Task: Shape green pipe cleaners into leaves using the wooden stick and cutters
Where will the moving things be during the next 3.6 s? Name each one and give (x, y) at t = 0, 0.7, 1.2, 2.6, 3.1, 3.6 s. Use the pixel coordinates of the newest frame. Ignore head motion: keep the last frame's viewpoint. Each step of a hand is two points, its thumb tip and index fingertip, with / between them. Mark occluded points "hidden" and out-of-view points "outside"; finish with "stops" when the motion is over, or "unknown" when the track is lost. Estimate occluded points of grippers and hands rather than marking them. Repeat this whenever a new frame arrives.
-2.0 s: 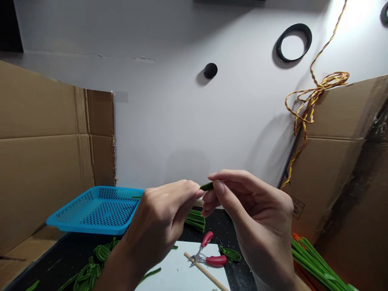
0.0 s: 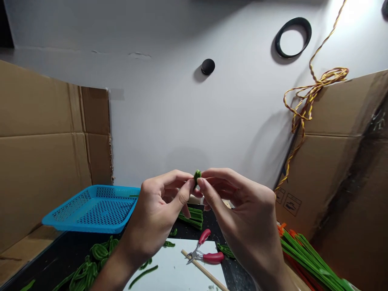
folded green pipe cleaner leaf: (197, 178) (192, 177) (189, 179) (179, 189) (175, 202) (179, 207)
left hand: (200, 186)/(204, 184) (192, 179)/(193, 186) (194, 182)/(193, 185) (177, 175)/(172, 198) (179, 182)/(167, 209) (187, 185)/(177, 211)
right hand: (200, 182)/(196, 183) (197, 183)/(196, 186) (195, 190)/(192, 197) (192, 197)/(184, 189) (190, 210)/(184, 217) (183, 223)/(186, 242)

